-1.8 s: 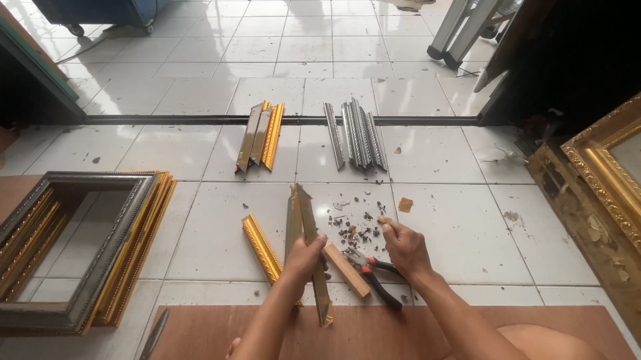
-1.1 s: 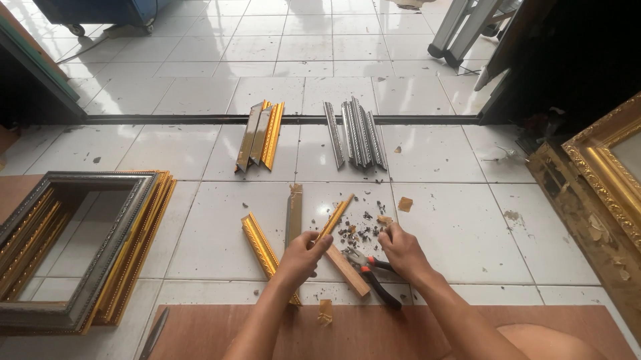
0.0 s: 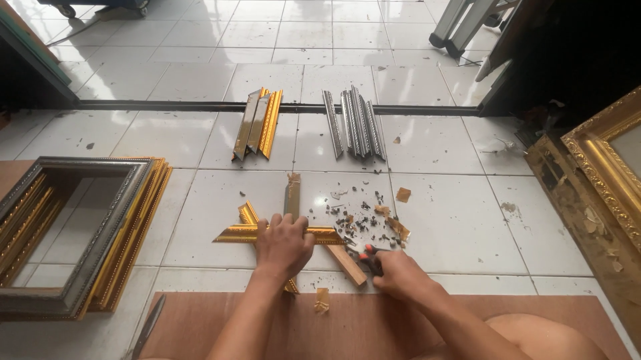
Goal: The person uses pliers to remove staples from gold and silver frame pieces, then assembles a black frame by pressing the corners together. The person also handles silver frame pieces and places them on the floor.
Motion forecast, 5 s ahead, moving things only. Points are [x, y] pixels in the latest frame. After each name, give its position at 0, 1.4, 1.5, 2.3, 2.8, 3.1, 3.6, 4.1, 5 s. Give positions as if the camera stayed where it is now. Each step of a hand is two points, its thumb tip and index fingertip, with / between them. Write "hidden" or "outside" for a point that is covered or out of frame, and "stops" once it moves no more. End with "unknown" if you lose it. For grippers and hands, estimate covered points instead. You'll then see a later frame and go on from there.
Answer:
gold frame piece: [278, 235] [287, 235] [287, 234] [294, 236] [314, 237] [304, 239] [298, 242] [307, 238] [301, 218]
pliers with black and red handles: [369, 255] [362, 237] [363, 237] [369, 244] [364, 251] stops
left hand: [306, 234]/[302, 237] [331, 230]/[313, 230] [333, 230]/[313, 231] [333, 230]/[317, 231] [346, 237]/[333, 235] [336, 230]/[331, 227] [335, 227]/[327, 226] [305, 207]/[298, 205] [282, 202]/[262, 208]
right hand: [381, 277]/[381, 277] [363, 246]/[371, 258] [363, 247]/[372, 259] [370, 252]/[373, 246] [363, 221]/[358, 224] [362, 243]/[356, 237] [352, 225]/[359, 230] [375, 205]/[379, 212] [346, 246]/[342, 225]

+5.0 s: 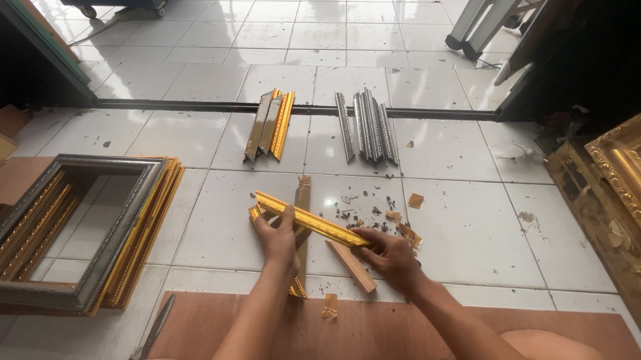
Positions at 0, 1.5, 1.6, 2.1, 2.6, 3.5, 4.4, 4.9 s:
gold frame piece: [311, 220] [247, 126] [245, 124] [250, 132] stops
gold frame piece: [301, 232] [301, 232] [301, 232] [301, 232] [301, 232] [319, 212] [385, 195] [332, 219]
gold frame piece: [263, 226] [263, 226] [263, 226] [263, 226] [270, 236] [293, 241] [281, 237] [286, 253]
pliers with black and red handles: [367, 247] [367, 247] [367, 247] [367, 247] [376, 255] [417, 243] stops
left hand: [292, 203]/[272, 209] [248, 223]/[281, 221] [244, 223]/[276, 220] [273, 201]/[289, 221] [317, 254]/[292, 240] [338, 229]/[332, 224] [315, 245]/[317, 243] [347, 218]/[349, 221]
right hand: [355, 250]/[352, 228] [248, 149]/[259, 147] [249, 149]/[260, 146] [319, 186]/[340, 209] [388, 272]/[385, 258] [341, 251]/[337, 244] [393, 209]/[375, 225] [350, 236]/[338, 229]

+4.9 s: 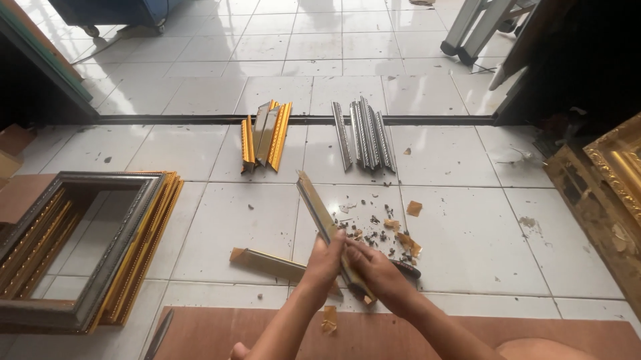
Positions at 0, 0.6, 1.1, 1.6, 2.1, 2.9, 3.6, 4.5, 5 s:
gold frame piece: [329, 230] [320, 244] [319, 243] [327, 247] [357, 246] [290, 249] [297, 235] [287, 153] [267, 136]
pliers with black and red handles: [401, 266] [375, 263] [388, 236] [373, 247] [367, 266] [367, 266] [367, 266] hidden hidden
left hand: [343, 229]/[346, 232] [330, 248]/[317, 249] [328, 248]/[311, 257] [338, 247]/[317, 263] [358, 242]/[347, 284] [262, 220]/[286, 232] [306, 227]/[294, 231] [283, 221]/[285, 218] [261, 228]/[267, 227]
right hand: [345, 248]/[335, 240] [395, 288]/[391, 282] [380, 256]/[399, 259] [369, 242]/[376, 269] [404, 212]/[390, 219] [364, 252]/[361, 254] [366, 261]/[356, 258] [289, 193]/[293, 195] [252, 158]/[260, 173]

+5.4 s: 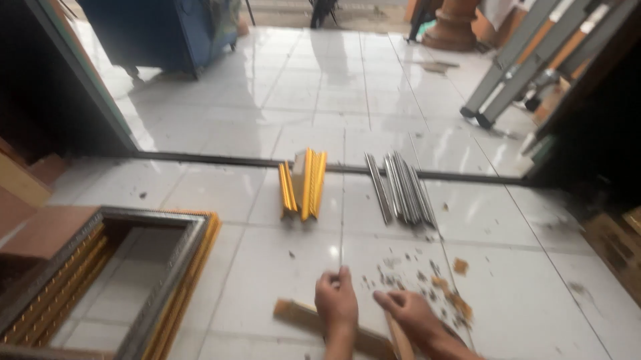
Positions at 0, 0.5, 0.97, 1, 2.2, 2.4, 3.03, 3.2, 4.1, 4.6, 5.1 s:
gold frame piece: [320, 322] [330, 327] [354, 320] [357, 320] [346, 322] [345, 322] [344, 325] [343, 323] [354, 309] [354, 315] [362, 310]
pliers with black and red handles: hidden [461, 338] [556, 333] [556, 333] [556, 333] [556, 333] [514, 318] [495, 321] [522, 314] [528, 316] [554, 325]
left hand: [343, 268]/[344, 283] [342, 338]/[354, 330] [384, 316]/[394, 301] [389, 316]/[396, 302] [385, 298]/[376, 306] [386, 298]/[375, 306] [390, 303]/[376, 301] [390, 306]/[376, 290] [392, 302]/[376, 281] [398, 304]/[379, 278] [403, 308]/[383, 278]
right hand: [375, 293]/[397, 313] [427, 349]/[427, 328] [431, 291]/[421, 306] [429, 290]/[423, 304] [429, 342]/[401, 342] [405, 340]/[406, 343] [406, 326]/[425, 337] [422, 337]/[432, 325] [418, 317]/[422, 335] [423, 327]/[433, 342] [426, 330]/[428, 347]

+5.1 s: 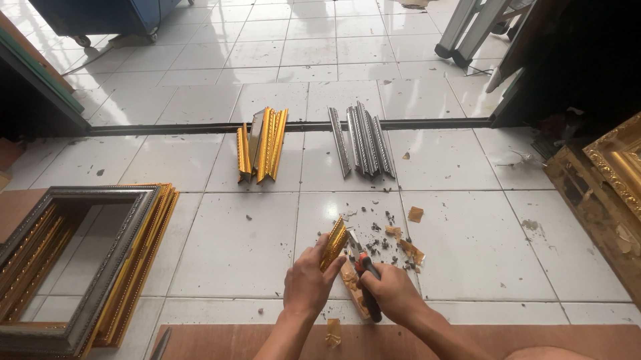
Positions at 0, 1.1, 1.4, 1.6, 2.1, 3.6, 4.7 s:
gold frame piece: [319, 262] [326, 272] [308, 266] [309, 268] [312, 267] [325, 262] [320, 278]
pliers with black and red handles: [365, 262] [356, 252] [378, 233] [385, 246] [394, 234] [359, 260] [370, 235]
left hand: [343, 257]/[327, 231] [359, 265]/[351, 255] [329, 244]/[323, 239] [332, 247]/[325, 244] [334, 250]/[328, 246] [346, 252]/[332, 232] [356, 267]/[342, 247]
right hand: [362, 275]/[365, 290] [347, 274]/[350, 269] [389, 246]/[370, 235] [389, 258]/[388, 269] [393, 250]/[392, 257] [359, 267]/[355, 276] [373, 243]/[360, 253]

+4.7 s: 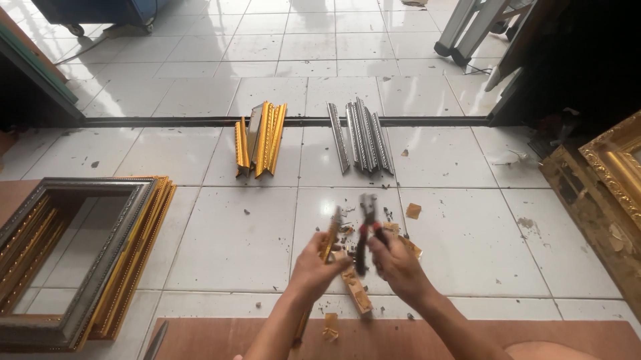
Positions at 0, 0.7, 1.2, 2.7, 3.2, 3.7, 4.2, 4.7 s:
gold frame piece: [319, 272] [308, 272] [315, 256] [290, 266] [320, 253] [319, 279] [329, 250] [340, 254]
pliers with black and red handles: [369, 229] [374, 237] [371, 233] [373, 256] [369, 259] [362, 258] [378, 265] [372, 285]
left hand: [354, 261]/[341, 241] [329, 242]/[321, 240] [330, 234]/[325, 228] [333, 249]/[328, 226] [337, 240]/[331, 224] [331, 233]/[348, 241] [343, 239]/[348, 237] [358, 251]/[355, 237]
right hand: [371, 238]/[358, 247] [375, 249]/[379, 251] [369, 243]/[374, 258] [373, 262]/[390, 273] [356, 262]/[365, 283] [365, 261]/[356, 270] [376, 269]/[386, 270] [365, 238]/[366, 243]

